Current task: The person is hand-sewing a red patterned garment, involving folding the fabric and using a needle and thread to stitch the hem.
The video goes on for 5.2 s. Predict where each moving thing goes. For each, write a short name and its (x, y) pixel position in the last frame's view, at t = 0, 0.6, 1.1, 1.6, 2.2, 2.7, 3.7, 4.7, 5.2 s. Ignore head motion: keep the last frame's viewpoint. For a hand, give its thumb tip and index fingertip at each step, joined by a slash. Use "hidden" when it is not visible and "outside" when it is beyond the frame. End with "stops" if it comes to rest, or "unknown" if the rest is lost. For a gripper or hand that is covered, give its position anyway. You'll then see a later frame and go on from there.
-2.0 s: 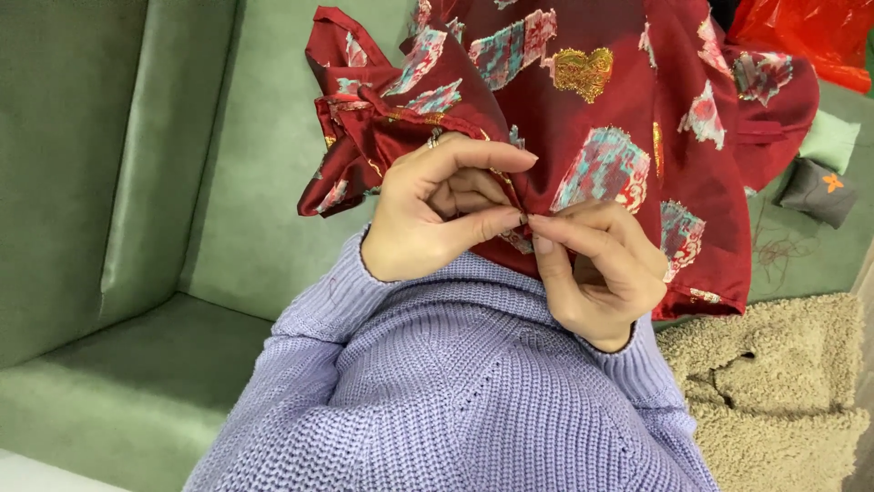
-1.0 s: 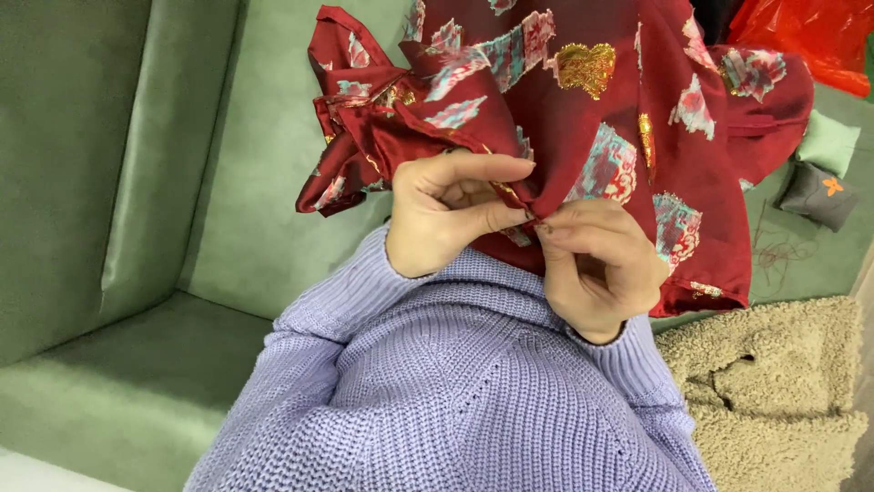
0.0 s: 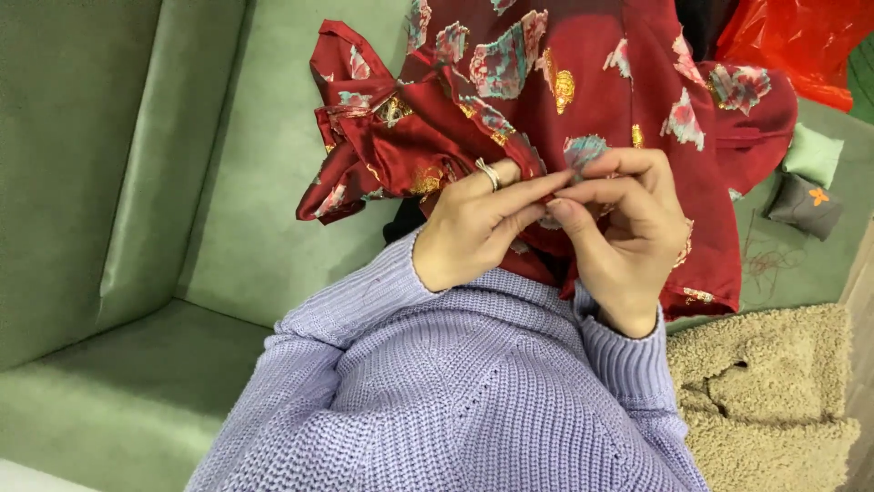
red patterned satin garment: (567, 134) (566, 139) (562, 131) (537, 136) (540, 132) (561, 108) (570, 113) (568, 140) (557, 142)
sewing needle with red thread: (557, 191) hidden hidden hidden hidden hidden hidden hidden (509, 221)
left hand: (543, 207)/(559, 165) (527, 223)/(516, 198) (513, 190)/(509, 173) (452, 144)/(455, 146) (449, 121)/(415, 133) (529, 237)/(584, 130) (529, 263)/(592, 151) (528, 201)/(523, 143) (484, 208)/(482, 164)
right hand: (562, 190)/(573, 188) outside/(870, 239) (844, 233)/(830, 233) (527, 247)/(528, 247) (533, 239)/(550, 245) (582, 177)/(556, 178) (562, 192)/(543, 181) (582, 198)/(572, 205) (521, 226)/(526, 219)

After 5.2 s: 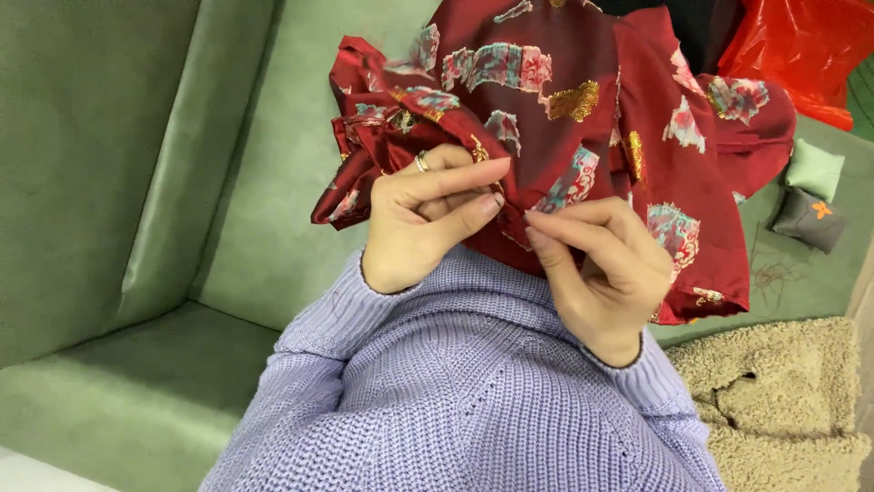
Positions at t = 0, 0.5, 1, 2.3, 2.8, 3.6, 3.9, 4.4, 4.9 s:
sewing needle with red thread: (522, 216) (512, 213) (512, 214) (508, 219) (512, 223) (508, 214) (509, 217) (512, 231) (513, 242)
left hand: (498, 205)/(498, 162) (499, 208)/(494, 167) (502, 211)/(497, 173) (503, 218)/(498, 181) (506, 224)/(505, 170) (497, 211)/(490, 155) (500, 215)/(495, 162) (500, 225)/(499, 162) (501, 242)/(506, 181)
right hand: (533, 222)/(539, 214) (531, 218)/(527, 208) (530, 222)/(526, 210) (518, 225)/(525, 217) (522, 221)/(528, 219) (521, 218)/(522, 217) (524, 219)/(525, 219) (520, 226)/(527, 230) (528, 232)/(532, 238)

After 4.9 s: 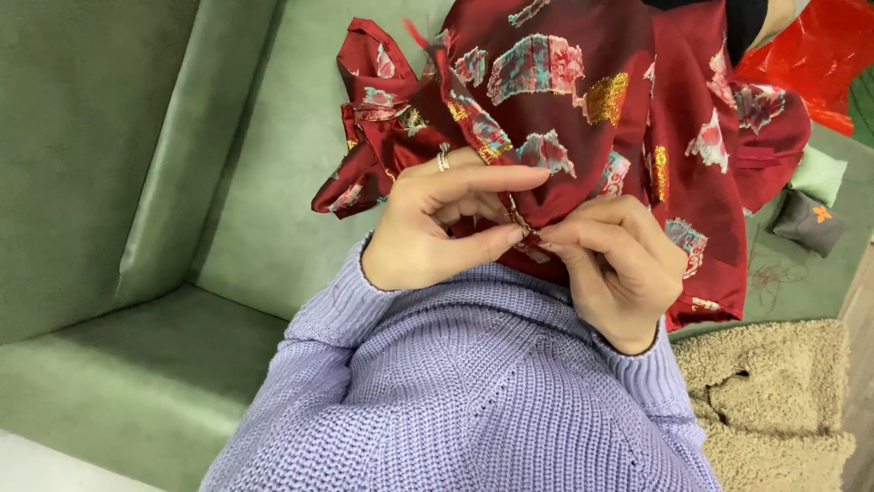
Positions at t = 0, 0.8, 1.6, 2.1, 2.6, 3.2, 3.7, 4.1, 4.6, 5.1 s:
red patterned satin garment: (584, 142) (595, 160) (594, 159) (604, 159) (606, 158) (612, 157) (611, 151) (602, 146) (601, 146) (609, 151)
sewing needle with red thread: (533, 235) (542, 234) (539, 245) (546, 251) (545, 243) (556, 249) (581, 219) (587, 195) (581, 200) (713, 193)
left hand: (523, 234)/(534, 172) (528, 231)/(534, 183) (528, 239)/(544, 187) (531, 246)/(541, 204) (527, 238)/(526, 192) (549, 253)/(553, 192) (575, 226)/(576, 177) (562, 198)/(576, 170) (564, 201)/(589, 173) (569, 220)/(590, 169)
right hand: (548, 226)/(552, 231) (554, 239)/(559, 233) (553, 240)/(556, 243) (549, 244)/(559, 248) (548, 239)/(557, 243) (570, 224)/(567, 247) (570, 191)/(580, 231) (598, 190)/(611, 186) (577, 200)/(594, 194) (745, 178)/(737, 201)

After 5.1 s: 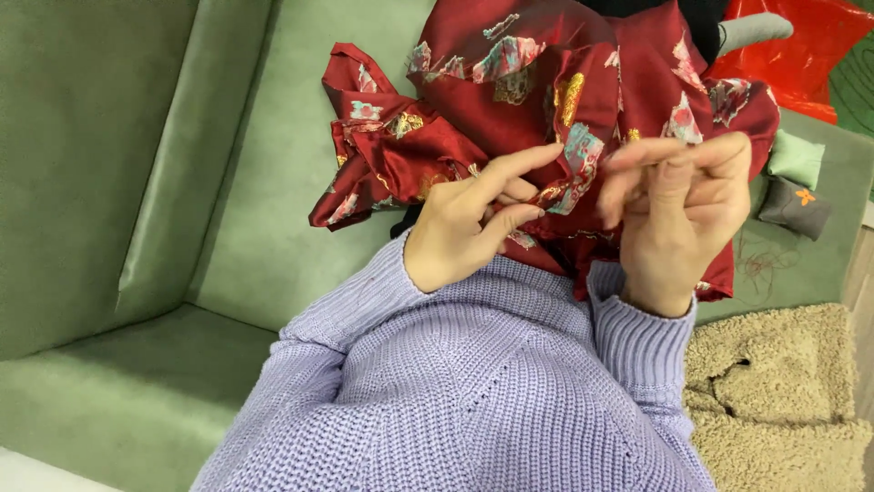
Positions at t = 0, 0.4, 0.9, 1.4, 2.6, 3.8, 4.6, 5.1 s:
red patterned satin garment: (563, 134) (562, 136) (556, 136) (558, 137) (543, 141) (549, 138) stops
sewing needle with red thread: (661, 164) (777, 158) hidden hidden (509, 193) (502, 202) (502, 208) (507, 213)
left hand: (535, 204)/(546, 151) (523, 213)/(535, 168) (531, 195)/(516, 181) (504, 174)/(498, 168) (487, 186)/(475, 138) (488, 197)/(481, 154) (492, 204)/(487, 155) (498, 212)/(493, 157)
right hand: (686, 146)/(684, 170) (794, 150)/(799, 165) (870, 183)/(855, 176) outside (519, 192)/(524, 187) (513, 207)/(515, 197) (513, 211)/(518, 205) (518, 202)/(522, 207)

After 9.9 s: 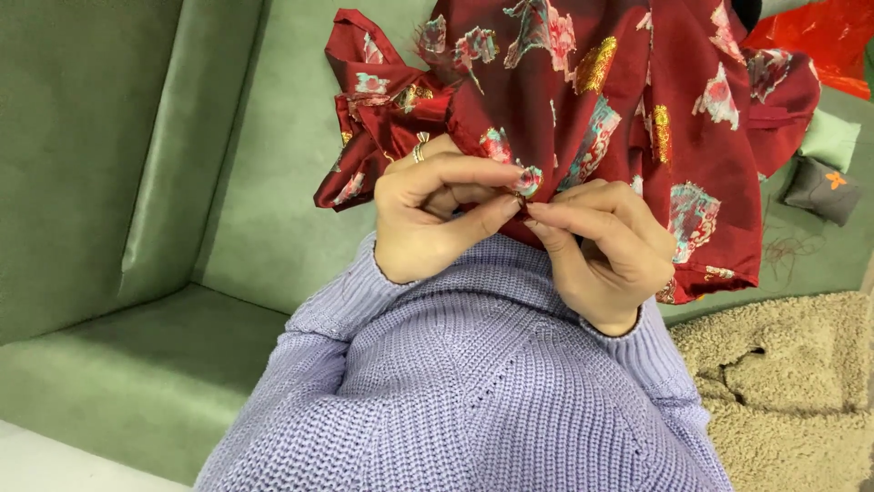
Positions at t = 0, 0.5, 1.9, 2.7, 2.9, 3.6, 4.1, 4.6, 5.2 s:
red patterned satin garment: (582, 120) (577, 119) (579, 120) (578, 122) (578, 122) (577, 119) (567, 114) stops
sewing needle with red thread: (524, 209) (528, 209) (525, 211) (520, 214) (525, 219) (537, 182) (546, 176) (550, 170) (684, 173)
left hand: (511, 202)/(509, 159) (515, 209)/(512, 144) (513, 209)/(511, 141) (510, 206)/(510, 150) (514, 213)/(517, 154) (536, 192)/(538, 142) (532, 184)/(546, 151) (526, 183)/(552, 152) (540, 210)/(548, 157)
right hand: (534, 208)/(541, 208) (536, 207)/(544, 208) (535, 204)/(537, 210) (527, 209)/(536, 212) (530, 210)/(536, 220) (541, 176)/(543, 177) (538, 174)/(566, 163) (548, 175)/(561, 170) (704, 157)/(706, 165)

